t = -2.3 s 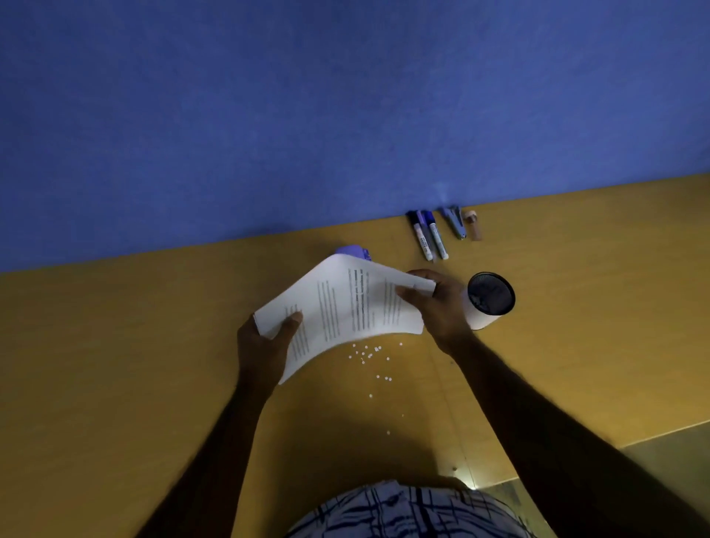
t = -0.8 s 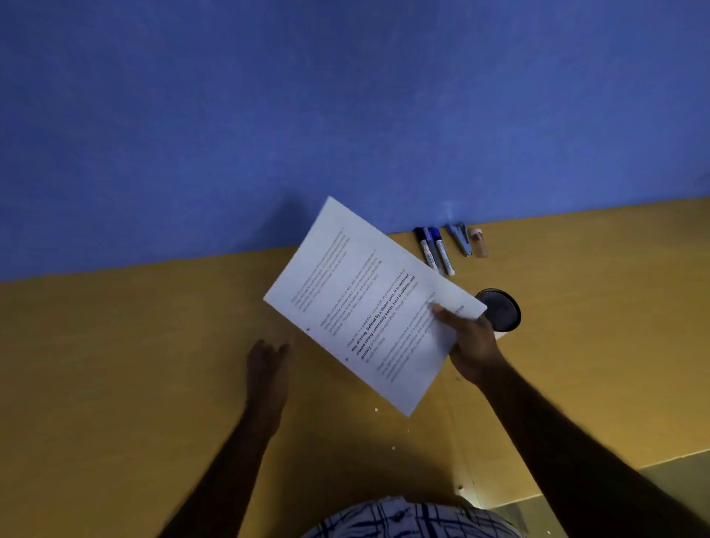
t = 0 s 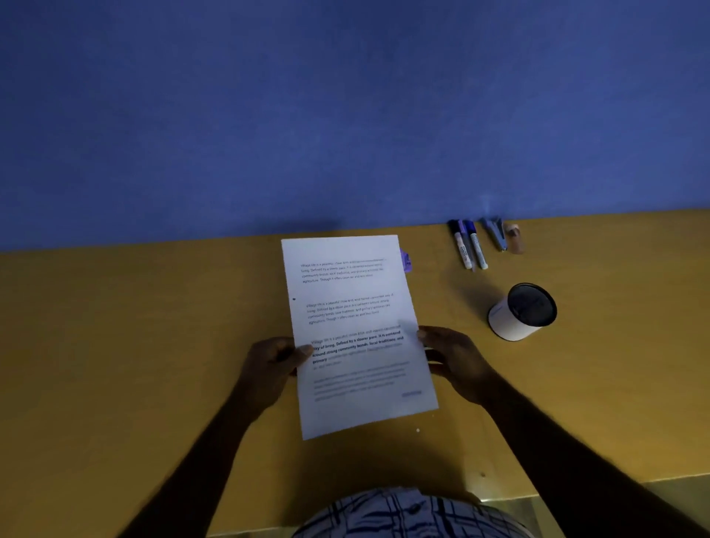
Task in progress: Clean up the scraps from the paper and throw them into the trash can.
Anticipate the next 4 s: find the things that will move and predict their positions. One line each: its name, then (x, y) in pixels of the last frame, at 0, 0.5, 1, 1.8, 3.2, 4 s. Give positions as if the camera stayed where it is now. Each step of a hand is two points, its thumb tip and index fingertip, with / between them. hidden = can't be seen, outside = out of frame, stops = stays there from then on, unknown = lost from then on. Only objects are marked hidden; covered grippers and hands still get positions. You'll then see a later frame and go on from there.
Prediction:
printed white paper sheets: (355, 331) (276, 361) (257, 374) stops
small white paper scraps: (397, 336) (397, 336) (397, 336) (397, 336) (380, 311) (414, 362)
left hand: (308, 348)/(314, 348) (223, 376)/(223, 379) (200, 389)/(199, 382) (292, 383)/(269, 340) (380, 363)/(357, 320) (416, 408)/(407, 349)
right hand: (417, 333)/(407, 335) (325, 360)/(326, 364) (301, 370)/(308, 370) (362, 373)/(374, 333) (392, 383)/(380, 341) (425, 367)/(439, 330)

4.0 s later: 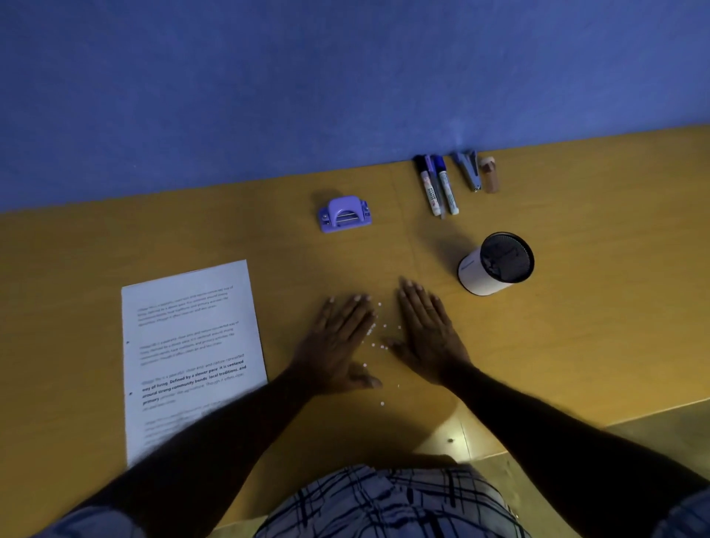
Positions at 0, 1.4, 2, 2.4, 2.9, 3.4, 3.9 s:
small white paper scraps: (376, 333) (349, 348) (357, 344) stops
left hand: (380, 381)/(370, 315) (364, 387)/(340, 324) (351, 387)/(332, 314) (352, 385)/(333, 314) (352, 381)/(334, 314) (356, 382)/(333, 318) (357, 386)/(330, 324)
right hand: (389, 336)/(404, 291) (355, 337)/(351, 299) (385, 425)/(384, 336) (375, 413)/(378, 330) (351, 366)/(354, 298) (389, 338)/(385, 312) (361, 380)/(400, 333)

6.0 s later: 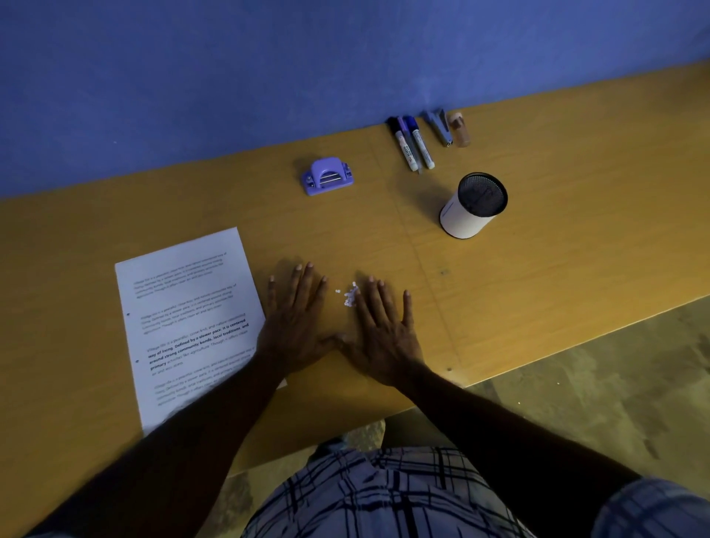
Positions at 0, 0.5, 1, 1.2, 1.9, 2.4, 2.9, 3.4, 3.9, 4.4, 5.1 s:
small white paper scraps: hidden (353, 295) (350, 300) (351, 299) (355, 296) (357, 294) (409, 252) (491, 186) (479, 193) (469, 210) (469, 210)

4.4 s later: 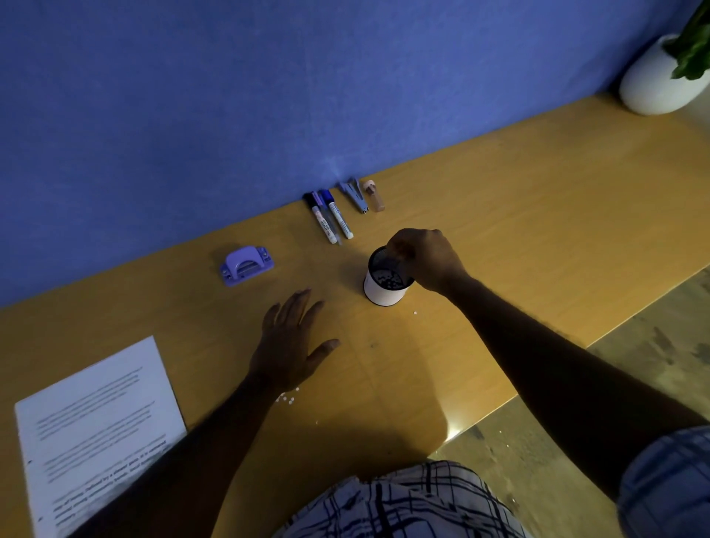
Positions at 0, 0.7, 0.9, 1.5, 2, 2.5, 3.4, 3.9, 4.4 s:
left hand: (336, 338)/(319, 300) (338, 344)/(319, 308) (341, 354)/(324, 317) (351, 364)/(335, 325) (352, 360)/(335, 322) (353, 351)/(335, 314) (299, 384)/(278, 351) (276, 415)/(256, 380) (273, 418)/(255, 380)
right hand: (408, 256)/(393, 246) (424, 257)/(410, 246) (434, 275)/(416, 276) (405, 342)/(421, 308) (412, 330)/(423, 303) (440, 285)/(429, 276) (390, 297)/(383, 288) (318, 428)/(330, 399) (313, 430)/(326, 398)

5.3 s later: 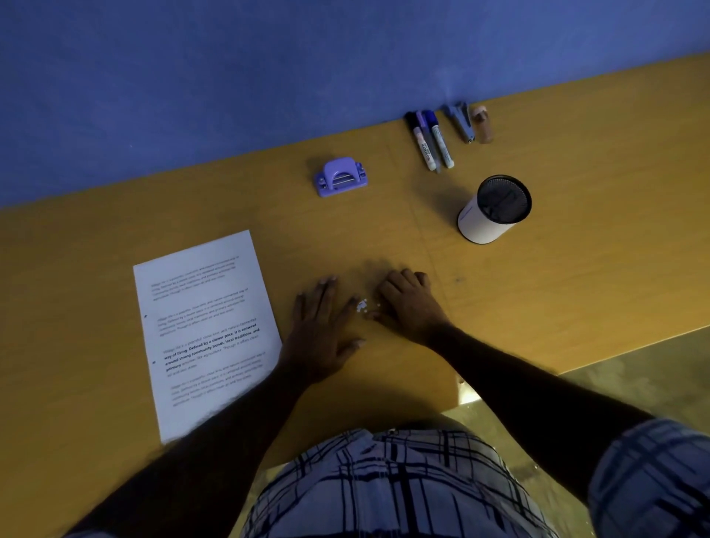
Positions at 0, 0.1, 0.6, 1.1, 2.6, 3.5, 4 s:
small white paper scraps: (364, 306) (366, 306) (367, 306) (365, 304) (452, 228) (508, 198) (507, 210)
left hand: (362, 340)/(354, 294) (364, 341)/(357, 293) (364, 340)/(358, 296) (355, 312)/(360, 300) (438, 221)/(444, 222) (507, 190)/(508, 180) (485, 188)/(500, 183)
right hand: (369, 310)/(381, 291) (370, 311)/(377, 292) (374, 329)/(374, 294) (367, 306)/(365, 299) (457, 229)/(445, 239) (529, 185)/(524, 180) (539, 195)/(527, 187)

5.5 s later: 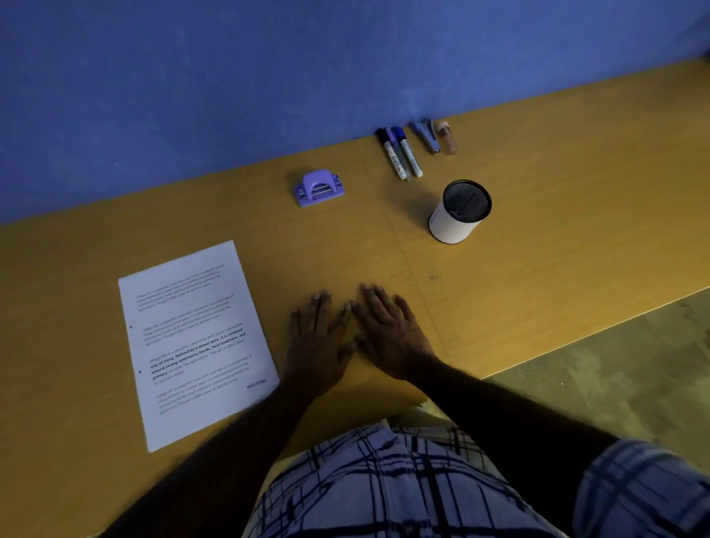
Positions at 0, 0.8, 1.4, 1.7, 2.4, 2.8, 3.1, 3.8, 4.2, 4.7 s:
small white paper scraps: hidden (395, 261) (459, 213) (459, 213) (459, 213) hidden hidden hidden hidden hidden
left hand: (352, 340)/(345, 304) (372, 261)/(380, 259) (422, 213)/(425, 205) (406, 222)/(412, 211) (335, 268)/(333, 262) (336, 308)/(335, 306) (344, 303)/(342, 302) (316, 279)/(313, 278) (335, 306)/(333, 303) (343, 300)/(343, 301)
right hand: (358, 336)/(357, 298) (405, 266)/(393, 259) (496, 199)/(484, 199) (488, 191)/(486, 190) (460, 230)/(456, 226) (397, 313)/(394, 311) (375, 329)/(380, 321) (370, 319)/(369, 319) (385, 305)/(386, 313) (400, 299)/(402, 311)

